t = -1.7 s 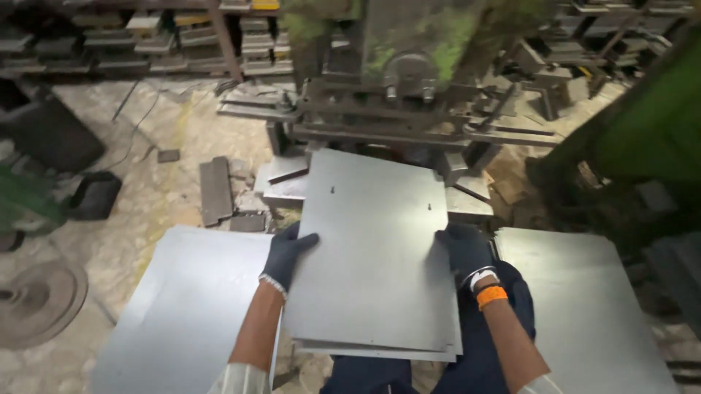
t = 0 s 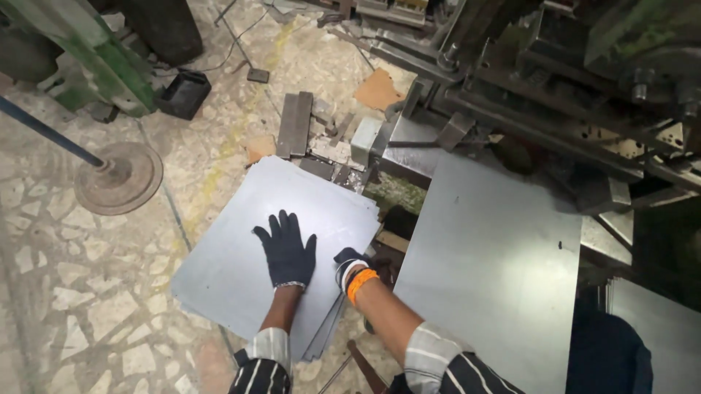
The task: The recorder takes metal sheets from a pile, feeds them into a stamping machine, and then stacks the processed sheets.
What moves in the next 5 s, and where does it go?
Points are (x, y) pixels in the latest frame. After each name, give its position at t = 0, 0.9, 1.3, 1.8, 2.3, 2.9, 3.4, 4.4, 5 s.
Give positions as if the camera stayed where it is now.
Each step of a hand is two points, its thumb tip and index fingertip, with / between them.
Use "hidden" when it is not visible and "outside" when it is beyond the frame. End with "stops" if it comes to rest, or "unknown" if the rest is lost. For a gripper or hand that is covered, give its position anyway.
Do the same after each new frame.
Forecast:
grey metal sheet: (279, 254) (322, 258) (464, 238) (545, 225) (543, 188) (538, 188) (529, 188) (482, 265) (514, 281)
grey metal sheet: hidden (374, 243) (374, 243) (374, 243) (374, 243) (374, 243) (374, 243) (374, 243) (311, 274)
left hand: (314, 237)/(291, 217) (295, 216)/(274, 197) (396, 219)/(381, 201) (487, 195)/(468, 177) (491, 144)/(474, 133) (495, 146)/(475, 136) (496, 144)/(473, 136) (429, 203)/(418, 189) (251, 171)/(235, 147)
right hand: (353, 278)/(359, 259) (369, 234)/(383, 235) (575, 254)/(576, 233) (626, 250)/(644, 231) (635, 193)/(640, 182) (633, 193)/(637, 186) (626, 194)/(631, 186) (592, 248)/(598, 247) (363, 238)/(361, 231)

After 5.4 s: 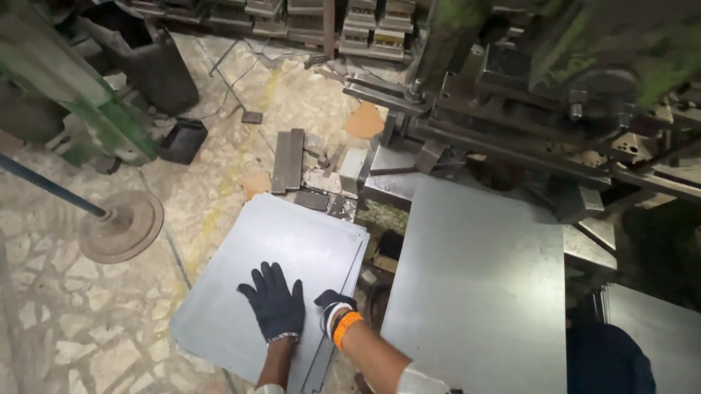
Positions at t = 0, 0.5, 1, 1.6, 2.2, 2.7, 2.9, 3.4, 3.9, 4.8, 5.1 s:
grey metal sheet: (268, 290) (278, 287) (269, 283) (265, 288) (266, 286) (272, 287) (271, 288) (276, 277) (372, 265) (492, 222) (492, 209)
left hand: (298, 282)/(274, 265) (275, 274)/(246, 255) (275, 276)/(257, 255) (244, 234)/(208, 237) (247, 210)/(232, 200) (240, 197)/(229, 204) (239, 190)/(226, 202) (235, 179)/(226, 181) (286, 164)/(289, 179) (435, 188)/(425, 182) (453, 175)/(433, 169)
right hand: (329, 298)/(327, 299) (329, 291)/(329, 301) (315, 290)/(335, 279) (296, 307)/(298, 278) (294, 308)/(279, 262) (295, 306)/(278, 261) (295, 307)/(278, 261) (299, 272)/(316, 234) (456, 222)/(464, 214) (575, 222)/(586, 210) (575, 195)/(580, 188)

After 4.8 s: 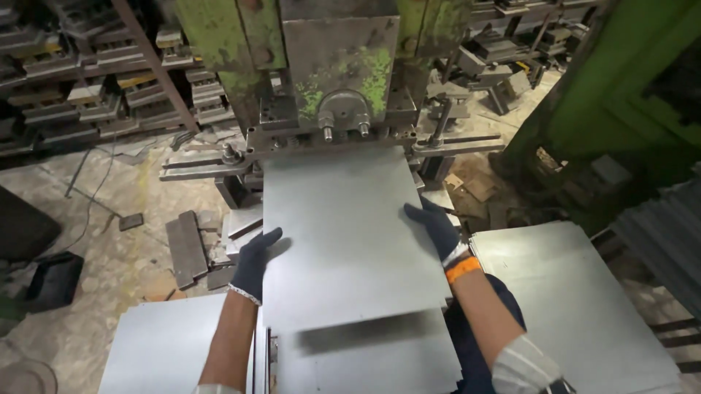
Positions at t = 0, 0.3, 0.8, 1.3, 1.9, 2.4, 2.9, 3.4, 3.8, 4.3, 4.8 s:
grey metal sheet: (350, 235) (346, 225) (351, 223) (346, 227) (344, 227) (358, 301) stops
grey metal sheet: (170, 350) (170, 350) (170, 350) (170, 350) (170, 350) (170, 350) (170, 350) outside outside outside outside
left hand: (284, 231)/(279, 228) (290, 214)/(278, 214) (293, 211)/(281, 211) (291, 208)/(277, 211) (287, 213)/(270, 212) (298, 303)/(287, 305) (212, 301)/(207, 295) (74, 362)/(32, 356) (190, 364)/(155, 362) (217, 370)/(190, 356) outside
right hand: (398, 209)/(410, 193) (391, 187)/(398, 178) (397, 187)/(403, 178) (393, 188)/(399, 181) (386, 192)/(396, 175) (404, 279)/(415, 262) (355, 267)/(360, 266) (231, 343)/(241, 336) (236, 321)/(236, 331) (229, 331)/(231, 340) (246, 353)/(248, 357)

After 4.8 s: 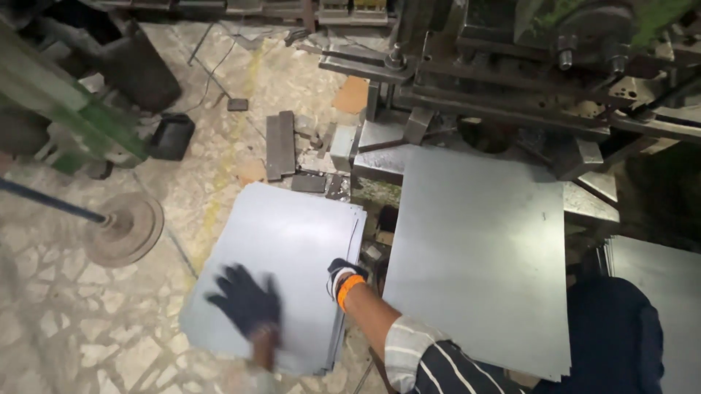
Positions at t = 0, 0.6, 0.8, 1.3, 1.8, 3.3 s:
grey metal sheet: (276, 274) (287, 278) (289, 268) (269, 263) (282, 282) (531, 205)
left hand: (248, 264)/(216, 256) (286, 275)/(262, 269) (251, 260)/(232, 261) (197, 240)/(173, 238) (259, 254)/(228, 244) (435, 183)/(424, 171)
right hand: (337, 263)/(337, 267) (335, 261)/(340, 268) (329, 255)/(332, 254) (319, 280)/(329, 264) (333, 275)/(355, 276) (605, 200)/(610, 186)

